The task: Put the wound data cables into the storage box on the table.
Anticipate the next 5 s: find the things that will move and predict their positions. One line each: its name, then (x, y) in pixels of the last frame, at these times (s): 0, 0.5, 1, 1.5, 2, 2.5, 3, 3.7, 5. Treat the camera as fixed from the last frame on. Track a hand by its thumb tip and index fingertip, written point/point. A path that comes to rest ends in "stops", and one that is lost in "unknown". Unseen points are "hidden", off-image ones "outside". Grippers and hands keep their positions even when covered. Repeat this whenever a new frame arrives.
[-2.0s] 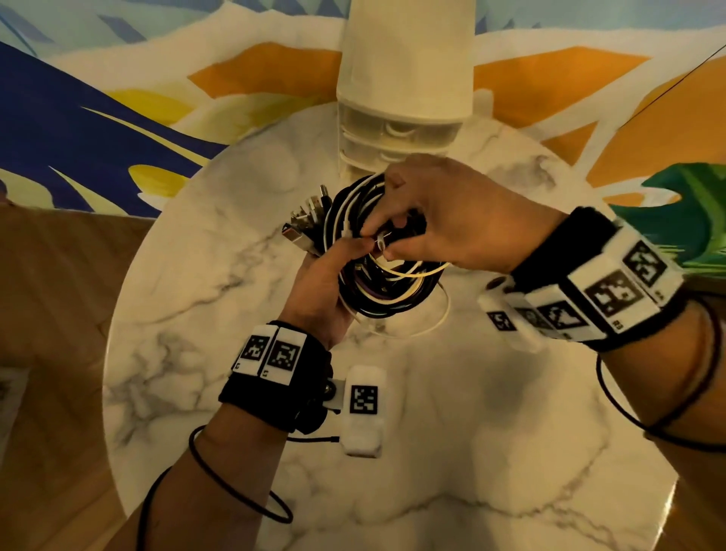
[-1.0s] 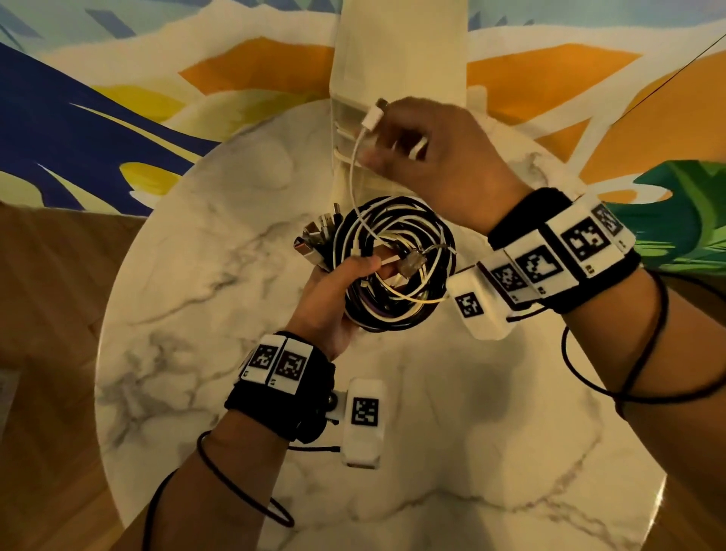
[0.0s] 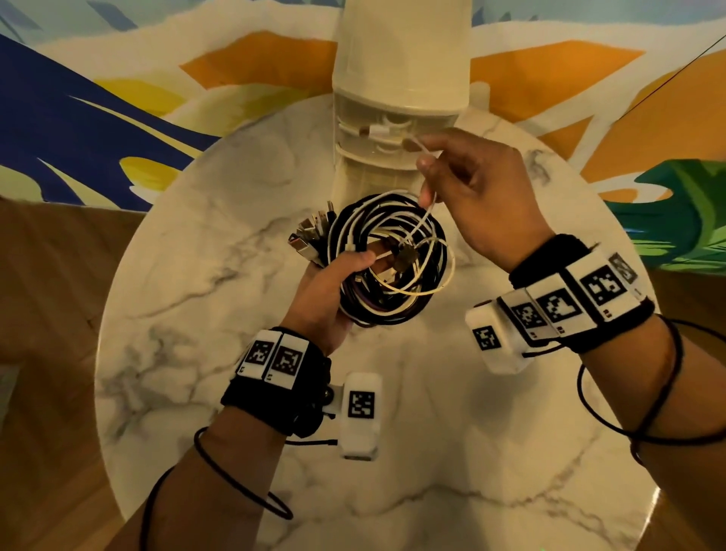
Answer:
coiled bundle of black and white cables: (381, 258) (394, 268) (395, 269) (370, 224) (390, 224) (391, 230) (382, 232) (382, 230) (381, 236)
left hand: (372, 258)/(370, 240) (385, 269)/(386, 239) (386, 256)/(387, 236) (366, 201)/(376, 203) (384, 200)/(398, 203) (377, 209)/(401, 210) (367, 209)/(394, 211) (371, 213)/(388, 207) (369, 219)/(382, 216)
right hand: (420, 155)/(403, 140) (395, 212)/(389, 214) (389, 224)/(382, 216) (417, 178)/(426, 135) (445, 164)/(436, 169) (480, 171)/(468, 175) (452, 189)/(435, 197) (422, 197)/(413, 200) (429, 197)/(413, 208)

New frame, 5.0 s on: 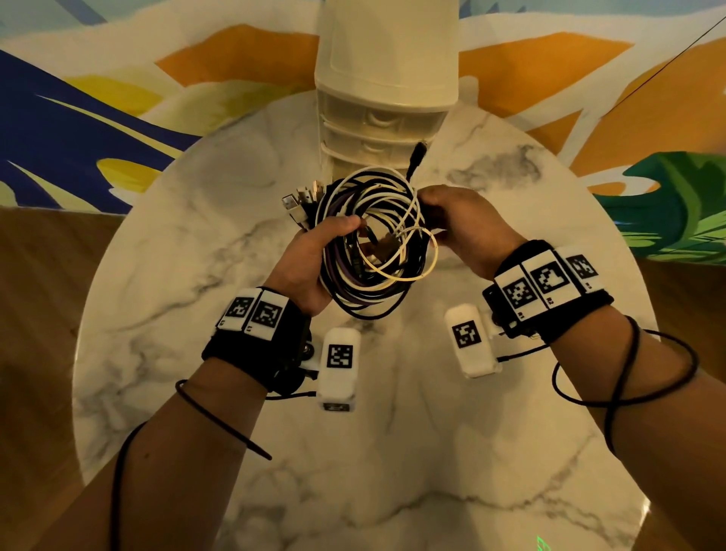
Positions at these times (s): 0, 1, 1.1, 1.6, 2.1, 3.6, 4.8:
coiled bundle of black and white cables: (371, 240) (381, 248) (379, 250) (388, 247) (373, 211) (366, 202) (381, 216)
left hand: (358, 222)/(371, 219) (369, 233)/(383, 235) (367, 234)/(381, 237) (384, 236)/(388, 240) (372, 192)/(379, 201) (360, 195)/(354, 183) (380, 191)/(338, 214)
right hand: (419, 198)/(404, 210) (384, 178)/(388, 198) (386, 166)/(385, 193) (372, 159)/(366, 176) (409, 201)/(406, 187) (384, 225)/(409, 182) (379, 238)/(412, 196)

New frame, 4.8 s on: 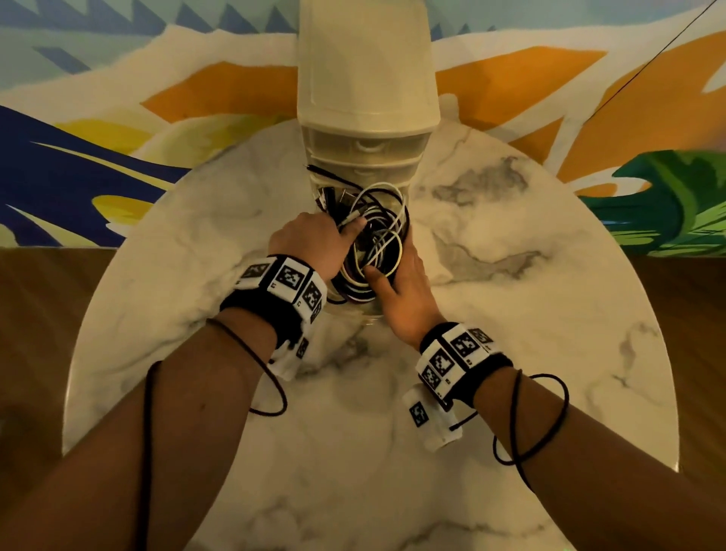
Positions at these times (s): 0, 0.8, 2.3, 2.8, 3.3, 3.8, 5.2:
coiled bundle of black and white cables: (368, 239) (373, 234) (378, 259) (375, 263) (365, 269) (365, 274) (381, 254)
clear plastic drawer: (363, 261) (363, 261) (363, 261) (363, 261) (363, 261) (363, 261) (379, 269)
left hand: (364, 215)/(325, 239) (338, 241)/(324, 236) (339, 220)/(339, 199) (335, 234)/(338, 207) (343, 244)/(345, 221) (342, 236)/(339, 234) (344, 203)/(343, 205)
right hand: (366, 262)/(398, 217) (321, 223)/(322, 195) (400, 270)/(426, 231) (392, 261)/(421, 203) (354, 251)/(358, 211) (361, 250)/(358, 218) (416, 258)/(418, 278)

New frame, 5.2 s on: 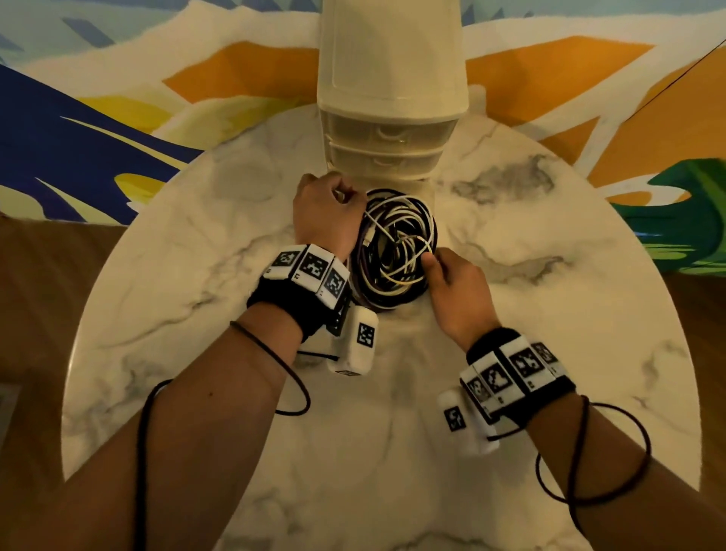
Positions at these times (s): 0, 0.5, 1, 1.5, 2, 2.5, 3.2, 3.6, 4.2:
coiled bundle of black and white cables: (391, 248) (385, 241) (383, 220) (382, 217) (383, 216) (387, 215) (387, 214) (386, 215) (380, 211)
clear plastic drawer: (386, 261) (383, 252) (379, 238) (380, 234) (382, 232) (383, 231) (380, 232) (379, 230) (376, 222)
left hand: (357, 192)/(355, 194) (349, 187)/(343, 188) (372, 196)/(358, 174) (383, 225)/(356, 180) (394, 217)/(362, 180) (387, 213)/(365, 178) (380, 214)/(361, 181) (375, 211)/(361, 175) (375, 222)/(355, 178)
right hand: (428, 254)/(429, 276) (419, 240)/(424, 265) (409, 217)/(410, 237) (397, 224)/(412, 182) (395, 219)/(409, 179) (393, 216)/(413, 175) (371, 265)/(388, 186) (361, 284)/(383, 197) (366, 260)/(402, 194)

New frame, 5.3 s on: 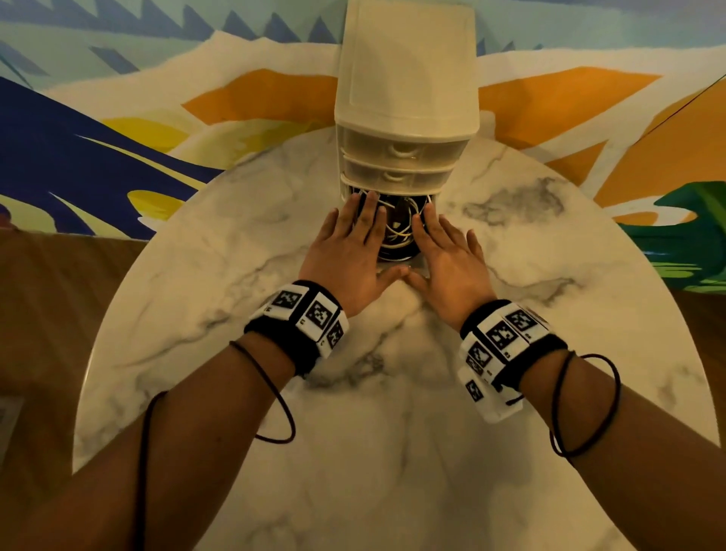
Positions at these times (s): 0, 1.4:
clear plastic drawer: (391, 233) (391, 203)
left hand: (406, 265)/(380, 205) (376, 240)/(370, 213)
right hand: (399, 267)/(417, 212) (414, 236)/(414, 221)

